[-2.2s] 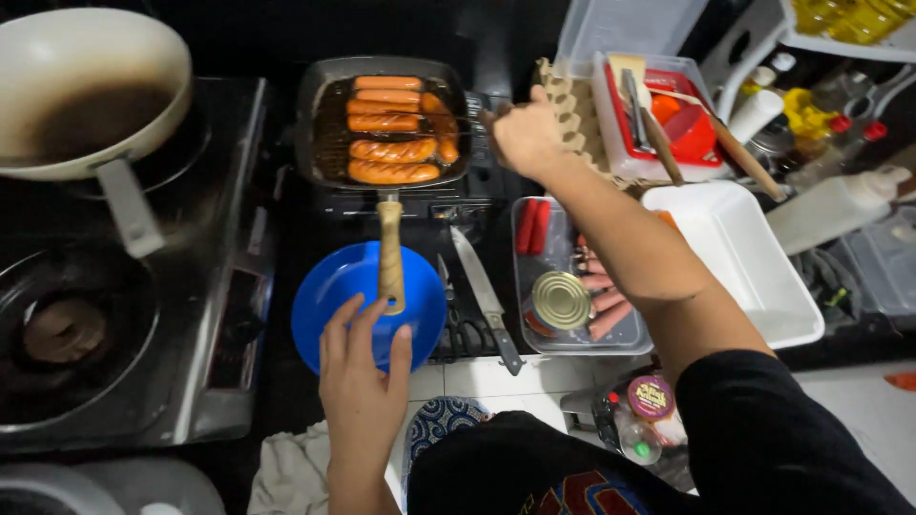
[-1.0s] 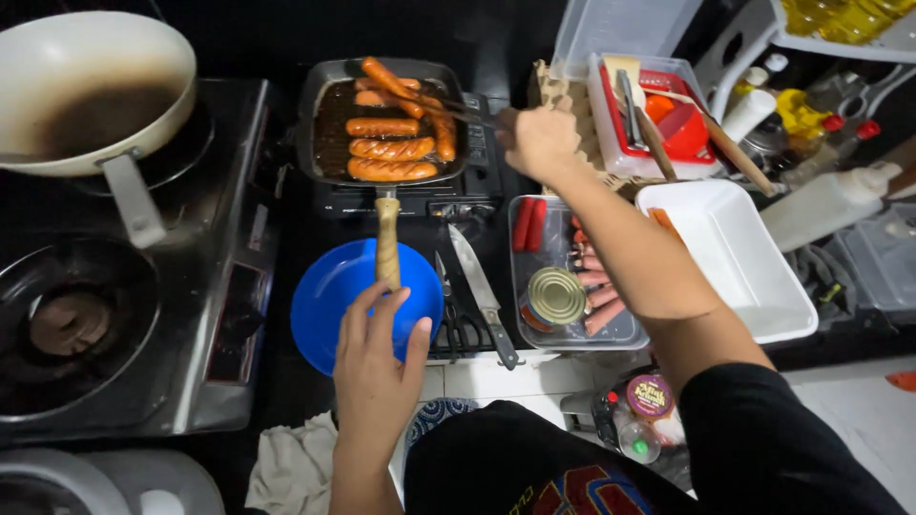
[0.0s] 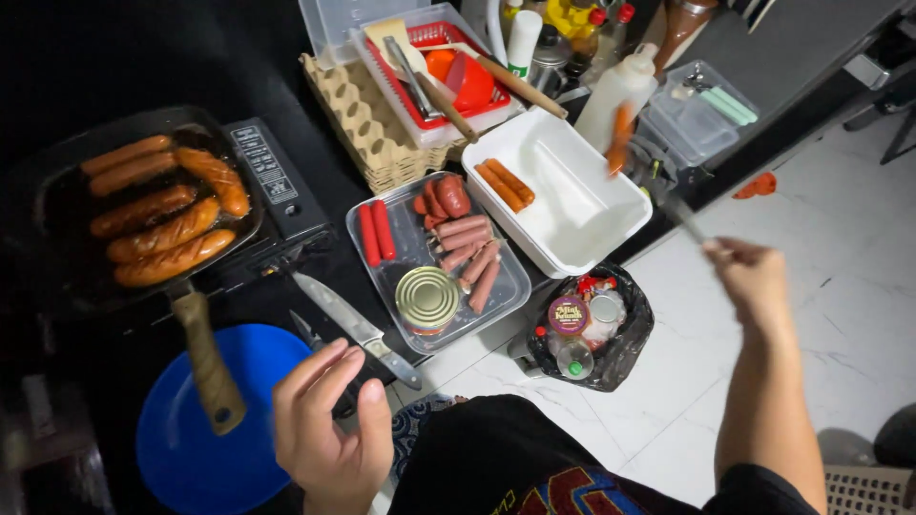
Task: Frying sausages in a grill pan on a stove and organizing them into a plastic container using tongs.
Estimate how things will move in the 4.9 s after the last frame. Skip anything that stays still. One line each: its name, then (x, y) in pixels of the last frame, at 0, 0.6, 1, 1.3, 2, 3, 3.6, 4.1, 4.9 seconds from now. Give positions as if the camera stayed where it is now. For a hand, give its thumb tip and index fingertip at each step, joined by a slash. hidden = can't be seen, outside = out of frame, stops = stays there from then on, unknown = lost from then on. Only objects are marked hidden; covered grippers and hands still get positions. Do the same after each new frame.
metal tongs: (676, 210) (563, 204) (432, 251) (422, 244) (376, 182) (182, 146) (192, 130) (258, 154) (263, 154)
thin orange sausage: (620, 139) (509, 180) stops
thick scored sausage: (143, 210) (143, 210) (143, 210) (143, 210) (143, 210) (143, 210) (91, 159) (152, 136) (164, 127)
red hot dog: (384, 229) (384, 229) (384, 229) (377, 234) (272, 170) (126, 194) (131, 186) stops
left hand: (368, 379)/(355, 356) (327, 399)/(310, 379) (310, 429)/(298, 405) (283, 456)/(273, 429) (232, 501)/(220, 472) outside outside outside outside/(222, 512)
right hand: (708, 245)/(705, 244) (608, 238)/(606, 222) (475, 273)/(484, 278) (456, 264)/(479, 275) (446, 208)/(444, 188) (217, 138)/(259, 121) (244, 114)/(247, 103) (312, 165)/(316, 151) (318, 171)/(322, 160)

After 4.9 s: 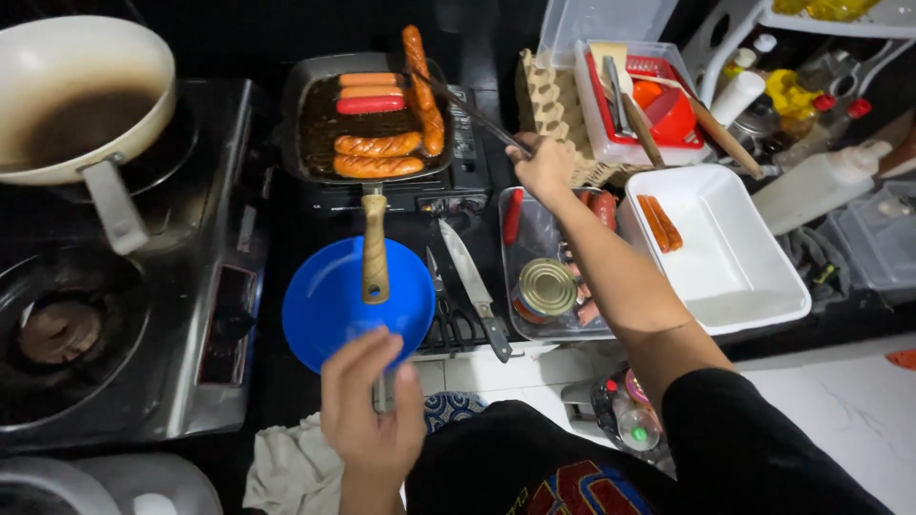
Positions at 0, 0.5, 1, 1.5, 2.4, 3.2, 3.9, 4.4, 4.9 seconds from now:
metal tongs: (475, 114) (545, 138) (792, 299) (730, 253) (565, 213) (567, 140) (388, 97) (440, 53) (445, 65)
thick scored sausage: (418, 67) (498, 61) (759, 224) (666, 215) (660, 216) (660, 216) (660, 216) (660, 216) hidden
red hot dog: (512, 216) (512, 216) (512, 216) (512, 216) (512, 216) (473, 134) (361, 116) stops
left hand: (407, 365)/(396, 341) (426, 246)/(413, 222) (450, 232)/(442, 215) (456, 245)/(446, 223) (409, 255)/(396, 236) (368, 269)/(351, 246) (297, 330)/(278, 308) (311, 322)/(291, 298) (339, 316)/(318, 292)
right hand: (510, 145)/(516, 137) (583, 199)/(580, 202) (820, 357)/(818, 356) (766, 284)/(771, 282) (604, 223)/(591, 203) (636, 149)/(631, 130) (412, 80)/(411, 87) (494, 52)/(497, 53) (488, 59)/(506, 67)

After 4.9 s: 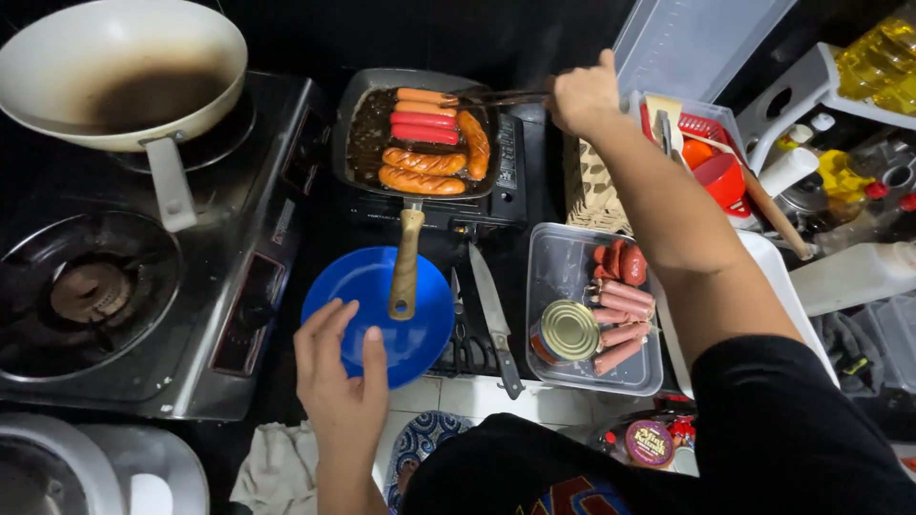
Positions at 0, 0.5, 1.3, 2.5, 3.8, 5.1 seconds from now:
metal tongs: (504, 97) (490, 79) (494, 70) (498, 79) (501, 78) (506, 76)
left hand: (372, 334)/(355, 306) (373, 338)/(354, 310) (370, 342)/(349, 314) (380, 342)/(360, 314) (386, 338)/(368, 311) (435, 290)/(423, 264)
right hand: (547, 99)/(563, 108) (536, 78)/(559, 90) (537, 69)/(552, 76) (546, 75)/(536, 77) (547, 74)/(551, 77) (551, 69)/(569, 76)

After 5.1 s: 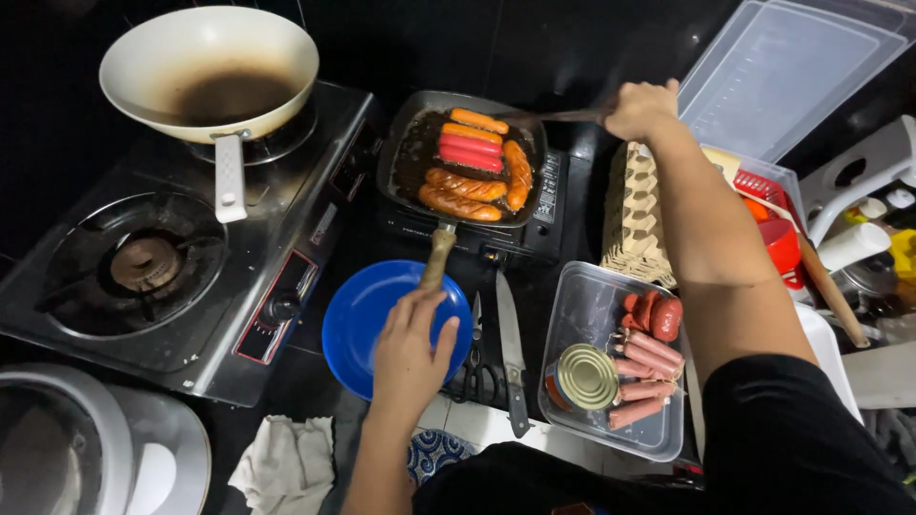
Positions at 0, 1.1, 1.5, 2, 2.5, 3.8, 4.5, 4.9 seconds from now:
metal tongs: (558, 116) (540, 118) (555, 144) (555, 174) (557, 166) (483, 192) (513, 199) (560, 183)
thick scored sausage: (465, 186) (465, 186) (465, 186) (465, 186) (466, 180) (453, 172) (454, 179) (461, 173)
left hand: (452, 322)/(445, 293) (435, 331)/(430, 300) (423, 335)/(421, 304) (419, 345)/(415, 314) (412, 352)/(405, 320) stops
right hand: (604, 115)/(622, 123) (578, 120)/(600, 130) (591, 150)/(588, 141) (602, 174)/(598, 155) (602, 166)/(594, 155) (528, 233)/(519, 217) (570, 217)/(558, 201) (614, 199)/(607, 180)

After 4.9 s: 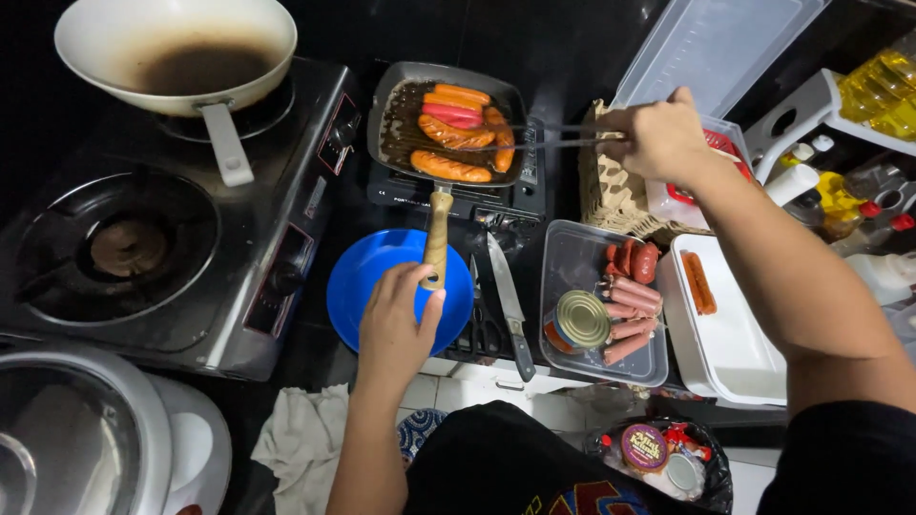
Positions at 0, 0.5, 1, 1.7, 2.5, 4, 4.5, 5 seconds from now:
metal tongs: (551, 136) (542, 144) (533, 142) (524, 147) (501, 177) (550, 161) (513, 152) (540, 154)
thick scored sausage: (449, 169) (453, 161) (452, 162) (450, 153) stops
left hand: (438, 294)/(431, 267) (447, 274)/(439, 253) (449, 242)/(418, 226) (447, 251)/(419, 233) stops
right hand: (603, 146)/(593, 130) (583, 150)/(578, 140) (578, 142)/(568, 133) (562, 156)/(574, 149) (546, 211)/(538, 200) (601, 170)/(594, 162) (543, 177)/(550, 184) (580, 165)/(583, 164)

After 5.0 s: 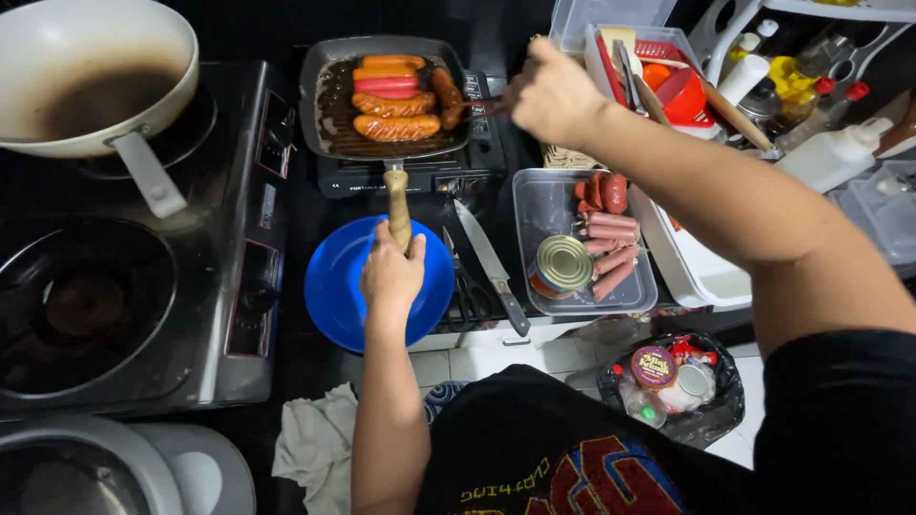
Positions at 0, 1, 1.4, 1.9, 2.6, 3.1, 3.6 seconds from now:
metal tongs: (484, 107) (512, 133) (529, 127) (536, 117) (492, 124) (495, 116) (503, 112)
left hand: (418, 235)/(386, 222) (421, 238)/(388, 227) (421, 235)/(387, 225) (419, 230)/(385, 222) (410, 223)/(382, 224) (414, 218)/(381, 213) (415, 213)/(384, 205)
right hand: (526, 110)/(529, 108) (556, 163)/(554, 142) (564, 147)/(561, 124) (567, 150)/(567, 137) (526, 155)/(532, 149) (533, 145)/(538, 139) (535, 143)/(545, 136)

